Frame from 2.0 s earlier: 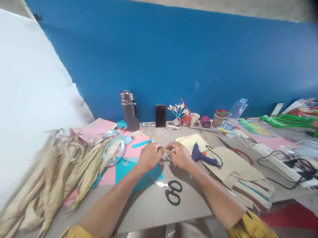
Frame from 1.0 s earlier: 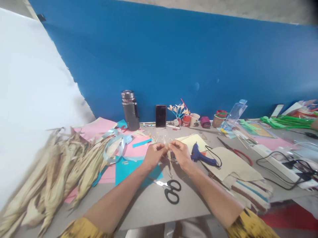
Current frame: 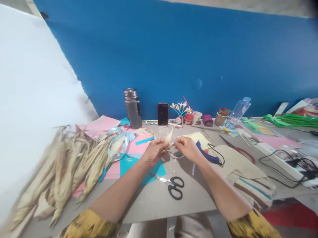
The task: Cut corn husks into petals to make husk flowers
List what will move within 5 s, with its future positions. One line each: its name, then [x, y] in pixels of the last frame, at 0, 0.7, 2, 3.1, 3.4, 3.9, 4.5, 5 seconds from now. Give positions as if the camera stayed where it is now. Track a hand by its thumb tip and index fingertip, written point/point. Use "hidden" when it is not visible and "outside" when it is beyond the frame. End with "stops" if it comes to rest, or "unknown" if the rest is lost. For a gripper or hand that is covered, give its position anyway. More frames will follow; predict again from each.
black-handled scissors: [170, 183] [168, 184] [165, 143] [165, 146] [165, 147] [168, 144] [164, 148] [165, 147]
small pale corn husk piece: [168, 139] [159, 135] [159, 132] [160, 135] [159, 134] [150, 129] [154, 129] [155, 130]
left hand: [171, 142]/[167, 144] [161, 136]/[158, 138] [160, 135]/[158, 137] [162, 135]/[159, 139] [161, 134]/[158, 137] [154, 130]/[151, 133] [160, 132]/[154, 131] [162, 134]/[157, 132]
right hand: [176, 145]/[176, 148] [176, 193]/[178, 189] [165, 147]/[165, 157] [166, 148]/[164, 157] [166, 149]/[165, 158] [170, 146]/[163, 153] [162, 153]/[163, 160] [160, 152]/[166, 160]

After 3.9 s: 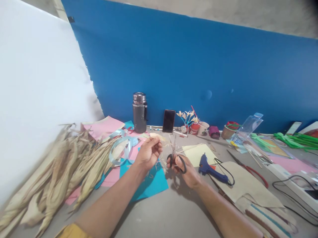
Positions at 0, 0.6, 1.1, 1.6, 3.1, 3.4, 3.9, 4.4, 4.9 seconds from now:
black-handled scissors: [174, 155] [169, 160] [171, 159] [170, 160] [174, 155] [171, 158] [171, 157] [170, 159] [171, 157]
small pale corn husk piece: [157, 137] [161, 137] [162, 138] [162, 139] [167, 144] [165, 141] [165, 142] [163, 140] [163, 140]
left hand: [161, 138]/[157, 141] [167, 142]/[161, 140] [169, 144]/[163, 141] [165, 140]/[162, 146] [169, 146]/[164, 147] [167, 144]/[163, 146] [167, 144]/[162, 146] stops
right hand: [177, 158]/[168, 164] [168, 165]/[167, 172] [165, 163]/[170, 172] [165, 165]/[170, 173] [173, 158]/[169, 165] [169, 162]/[168, 172] [169, 161]/[169, 173] [166, 163]/[170, 174] [170, 161]/[167, 172]

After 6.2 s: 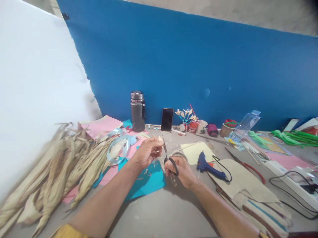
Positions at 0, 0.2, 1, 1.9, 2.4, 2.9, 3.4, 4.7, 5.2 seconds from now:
black-handled scissors: [167, 157] [167, 157] [179, 148] [191, 141] [184, 147] [183, 148] [183, 147] [184, 146] [185, 145]
small pale corn husk piece: [160, 139] [160, 140] [167, 147] [175, 152] [173, 156] [172, 158] [172, 153] [169, 148] [171, 149]
left hand: [164, 143]/[160, 145] [163, 144]/[158, 145] [169, 153]/[165, 151] [175, 156]/[169, 157] [173, 161]/[169, 160] [174, 163]/[170, 161] [174, 157]/[169, 157] [172, 151]/[167, 150] [171, 153]/[167, 151]
right hand: [166, 162]/[166, 172] [164, 162]/[167, 174] [170, 155]/[172, 155] [181, 146]/[183, 147] [177, 154]/[178, 152] [173, 157]/[175, 153] [176, 152]/[178, 150] [174, 152]/[177, 150] [176, 151]/[178, 151]

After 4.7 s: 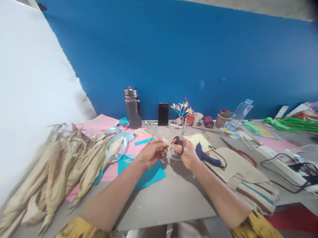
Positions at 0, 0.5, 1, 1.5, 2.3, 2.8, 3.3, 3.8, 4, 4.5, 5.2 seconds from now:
black-handled scissors: [180, 138] [181, 137] [168, 147] [174, 142] [174, 142] [168, 148] [167, 149] [180, 139] [181, 139] [169, 145] [167, 150]
small pale corn husk piece: [166, 141] [168, 142] [161, 137] [164, 144] [164, 141] [159, 137] [159, 137] [167, 142] [169, 142] [161, 139] [160, 139]
left hand: [169, 144]/[164, 144] [167, 146]/[164, 144] [163, 138]/[160, 140] [165, 145]/[161, 145] [166, 142]/[162, 143] [161, 140]/[159, 141] [160, 139]/[158, 140] [168, 144]/[164, 145] [168, 146]/[168, 141] [163, 139]/[159, 141] [162, 139]/[157, 142]
right hand: [171, 145]/[174, 143] [173, 143]/[174, 144] [165, 151]/[169, 161] [170, 146]/[170, 152] [167, 148]/[170, 153] [166, 152]/[168, 162] [164, 154]/[171, 163] [171, 146]/[172, 144] [172, 146]/[174, 145] [166, 149]/[167, 159] [162, 155]/[169, 163]

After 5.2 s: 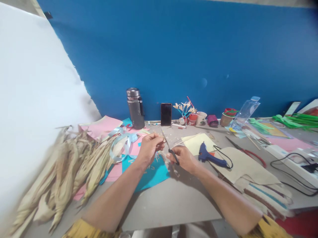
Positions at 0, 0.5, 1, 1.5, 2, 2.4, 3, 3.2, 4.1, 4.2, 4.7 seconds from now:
black-handled scissors: [170, 150] [170, 150] [177, 141] [182, 139] [181, 139] [182, 139] [186, 138] [185, 139] stops
small pale corn husk piece: [162, 139] [162, 138] [165, 139] [172, 144] [170, 143] [171, 144] [172, 143] [172, 143] [173, 149] [174, 149] [175, 151]
left hand: [164, 139]/[160, 142] [164, 140]/[161, 142] [164, 139]/[163, 141] [168, 140]/[169, 144] [171, 144]/[168, 147] [173, 144]/[173, 147] [177, 146]/[173, 148] [178, 145]/[174, 150] [177, 150]/[170, 153] [176, 150]/[170, 153] [176, 149]/[172, 154]
right hand: [165, 155]/[173, 163] [165, 156]/[173, 164] [169, 148]/[172, 150] [173, 146]/[176, 144] [172, 146]/[175, 143] [176, 144]/[178, 146] [176, 144]/[178, 143] [175, 146]/[178, 143] [176, 150]/[177, 146] stops

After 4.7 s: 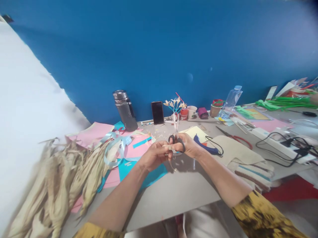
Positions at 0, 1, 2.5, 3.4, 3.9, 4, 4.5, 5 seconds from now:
black-handled scissors: [176, 136] [174, 135] [159, 158] [158, 151] [157, 156] [156, 156] [157, 159] [159, 160]
small pale corn husk piece: [168, 147] [161, 138] [158, 155] [152, 150] [151, 147] [152, 147] [155, 148] [158, 151]
left hand: [169, 145]/[166, 150] [165, 138]/[163, 141] [161, 158]/[161, 161] [155, 151]/[152, 156] [154, 151]/[152, 155] [153, 151]/[151, 155] [156, 152]/[152, 157] [160, 153]/[156, 160]
right hand: [170, 147]/[171, 143] [168, 144]/[169, 142] [159, 170]/[166, 164] [162, 156]/[160, 155] [161, 162]/[161, 162] [161, 163]/[161, 162] [159, 162]/[161, 165] [157, 155]/[159, 154]

